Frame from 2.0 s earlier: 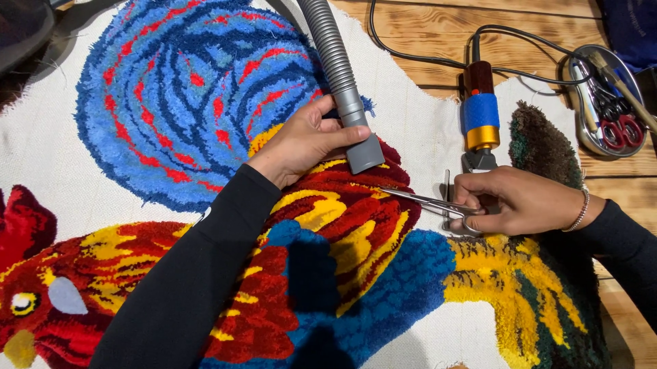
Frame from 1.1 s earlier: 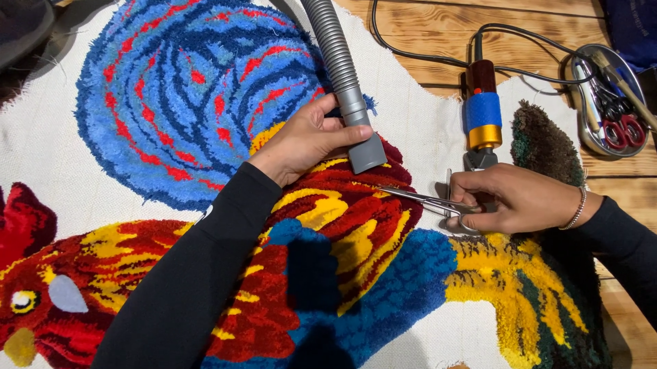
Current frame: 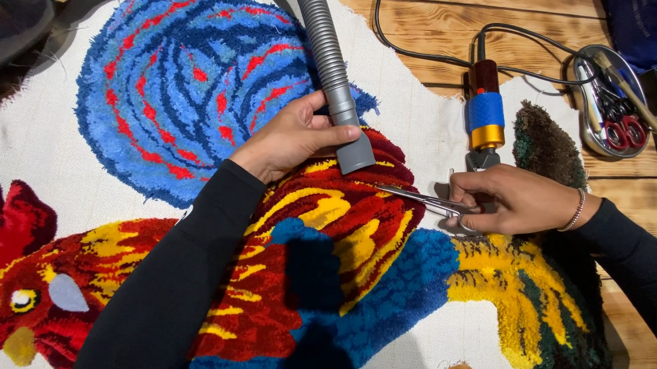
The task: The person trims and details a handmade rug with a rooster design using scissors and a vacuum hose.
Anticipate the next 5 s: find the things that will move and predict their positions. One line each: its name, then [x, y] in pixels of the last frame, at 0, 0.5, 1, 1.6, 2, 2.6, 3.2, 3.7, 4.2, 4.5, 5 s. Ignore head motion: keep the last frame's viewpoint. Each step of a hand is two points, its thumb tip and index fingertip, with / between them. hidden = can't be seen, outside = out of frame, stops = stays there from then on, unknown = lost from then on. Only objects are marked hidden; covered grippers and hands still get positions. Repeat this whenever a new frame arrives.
gray ribbed vacuum hose: [334, 77] [337, 77] [335, 78] [336, 79] [336, 78] [336, 78] [338, 77] [375, 73] [385, 72] [384, 69] [378, 70]
silver metal scissors: [429, 200] [425, 199] [419, 197] [416, 197] [416, 197] [417, 196] [416, 194] [461, 187] [476, 188] [472, 196] [463, 208]
left hand: [355, 132]/[353, 107] [360, 132]/[357, 105] [359, 132]/[356, 104] [358, 132]/[356, 105] [358, 132]/[357, 105] [359, 132]/[357, 104] [361, 134]/[358, 100] [383, 153]/[388, 122] [402, 150]/[400, 116] [406, 147]/[399, 121] [401, 151]/[395, 127]
right hand: [456, 225]/[466, 209] [452, 225]/[465, 207] [451, 220]/[455, 206] [448, 220]/[449, 207] [444, 224]/[451, 205] [446, 223]/[452, 206] [447, 217]/[452, 202] [493, 216]/[498, 201] [500, 221]/[517, 205] [498, 228]/[515, 213] [492, 236]/[502, 219]

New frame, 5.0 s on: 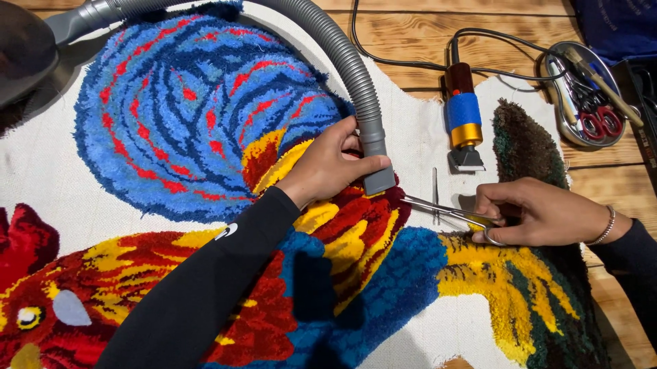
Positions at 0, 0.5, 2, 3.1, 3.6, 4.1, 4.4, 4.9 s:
gray ribbed vacuum hose: [360, 85] [345, 80] [325, 82] [326, 83] [327, 84] [327, 85] [325, 85] [312, 88]
silver metal scissors: [452, 212] [444, 208] [415, 203] [410, 202] [409, 203] [409, 203] [402, 199] [401, 198]
left hand: [387, 160]/[381, 137] [367, 146]/[363, 120] [350, 144]/[348, 122] [349, 142]/[349, 119] [349, 143]/[349, 120] [349, 144]/[349, 118] [349, 144]/[348, 118] [337, 147]/[335, 126]
right hand: [480, 239]/[490, 222] [466, 240]/[481, 217] [446, 223]/[452, 208] [436, 226]/[439, 203] [436, 228]/[436, 204] [433, 229]/[442, 209] [435, 218]/[438, 204] [433, 217]/[437, 205]

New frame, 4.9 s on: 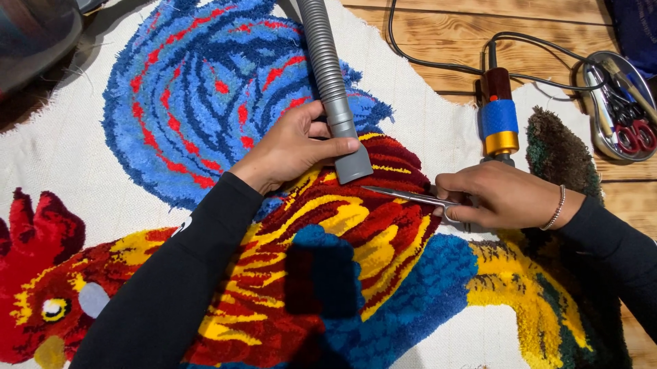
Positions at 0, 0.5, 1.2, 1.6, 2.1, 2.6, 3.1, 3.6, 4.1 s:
gray ribbed vacuum hose: [328, 82] [318, 80] stops
left hand: [353, 143]/[350, 122] [343, 141]/[339, 120] stops
right hand: [447, 216]/[451, 204] [445, 217]/[445, 202] [442, 210]/[447, 201] [436, 217]/[455, 197] [432, 221]/[448, 200] [431, 221]/[443, 201] [433, 218]/[442, 198] [436, 220]/[442, 200] [434, 221]/[436, 197]

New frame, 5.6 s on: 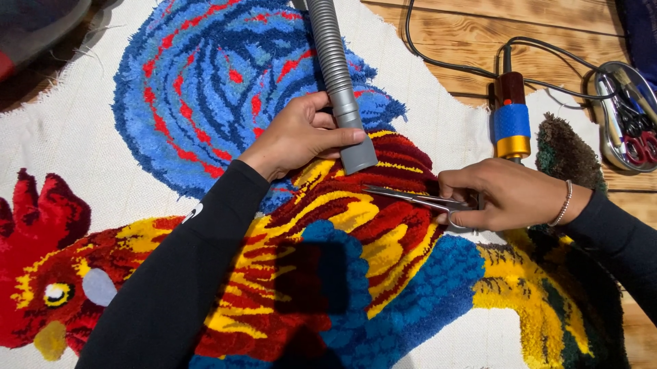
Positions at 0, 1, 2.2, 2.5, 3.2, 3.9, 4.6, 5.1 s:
gray ribbed vacuum hose: [337, 76] [335, 78] [336, 79] [335, 79] [337, 79] [338, 80] [324, 81] [291, 70]
silver metal scissors: [419, 199] [410, 195] [410, 196] [412, 199] [410, 198] [442, 200] [433, 206] [425, 200]
left hand: [359, 134]/[355, 112] [358, 136]/[355, 114] [359, 136]/[355, 114] [358, 136]/[354, 114] [360, 136]/[356, 114] [359, 145]/[354, 120] [344, 150]/[341, 124] [317, 128]/[311, 107]
right hand: [444, 223]/[459, 206] [437, 217]/[451, 204] [435, 216]/[455, 202] [440, 222]/[459, 204] [432, 222]/[452, 204] [476, 232]/[488, 216] [467, 236]/[465, 213] [463, 229]/[455, 207]

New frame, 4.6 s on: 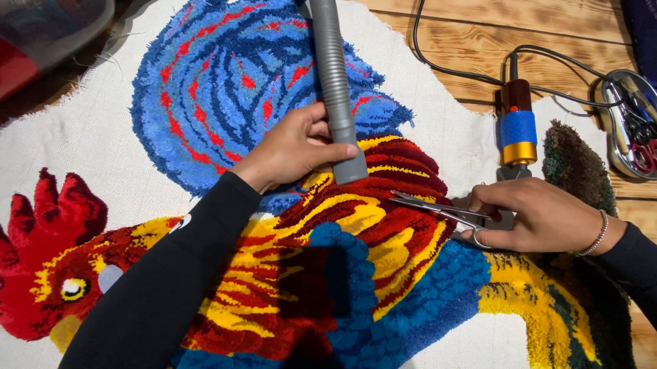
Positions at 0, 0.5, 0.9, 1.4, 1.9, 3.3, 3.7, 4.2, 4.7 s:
gray ribbed vacuum hose: [334, 84] [301, 73] [310, 83] [279, 81] [223, 102] [229, 110] [229, 110] [259, 112] [236, 103]
silver metal scissors: [440, 209] [433, 203] [433, 203] [410, 207] [361, 165] [358, 172] [362, 172] [387, 164] [415, 166]
left hand: [352, 152]/[350, 127] [326, 130]/[320, 109] [336, 149]/[331, 126] [307, 145]/[303, 124] [281, 165]/[267, 143] [278, 166]/[265, 145] [278, 166]/[265, 142] [305, 183]/[290, 152] [291, 164]/[273, 136]
right hand: [475, 241]/[473, 217] [470, 233]/[463, 210] [463, 234]/[460, 213] [444, 235]/[452, 216] [394, 170]/[388, 156] [385, 175]/[384, 165] [394, 179]/[397, 169] [432, 165]/[422, 160] [452, 181]/[445, 173]

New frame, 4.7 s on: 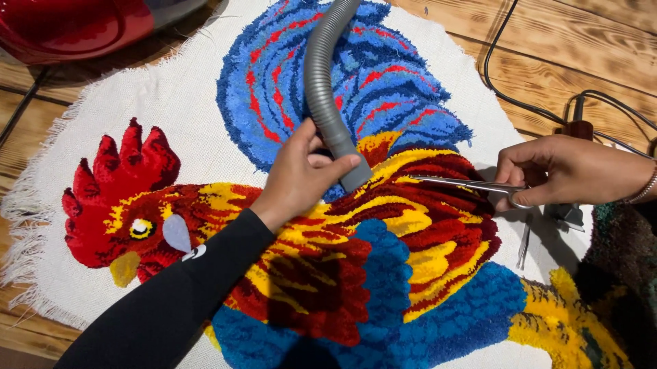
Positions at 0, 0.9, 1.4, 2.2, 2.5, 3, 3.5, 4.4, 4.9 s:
gray ribbed vacuum hose: [318, 92] [374, 69] [403, 80] [419, 84] [410, 74] [430, 89] [432, 92] stops
silver metal scissors: [472, 184] [493, 209] [513, 217] [528, 223] [542, 228] [533, 238] [519, 235] [514, 230] [557, 205]
left hand: [356, 158]/[343, 129] [396, 134]/[388, 106] [420, 154]/[415, 128] [441, 156]/[433, 130] [434, 143]/[425, 113] [466, 157]/[450, 139] stops
right hand: [510, 206]/[503, 197] [527, 239]/[523, 224] [551, 249]/[546, 234] [561, 255]/[554, 237] [582, 262]/[588, 249] [551, 272]/[571, 255] [541, 266]/[553, 247] [544, 263]/[551, 243] [542, 243]/[568, 229]

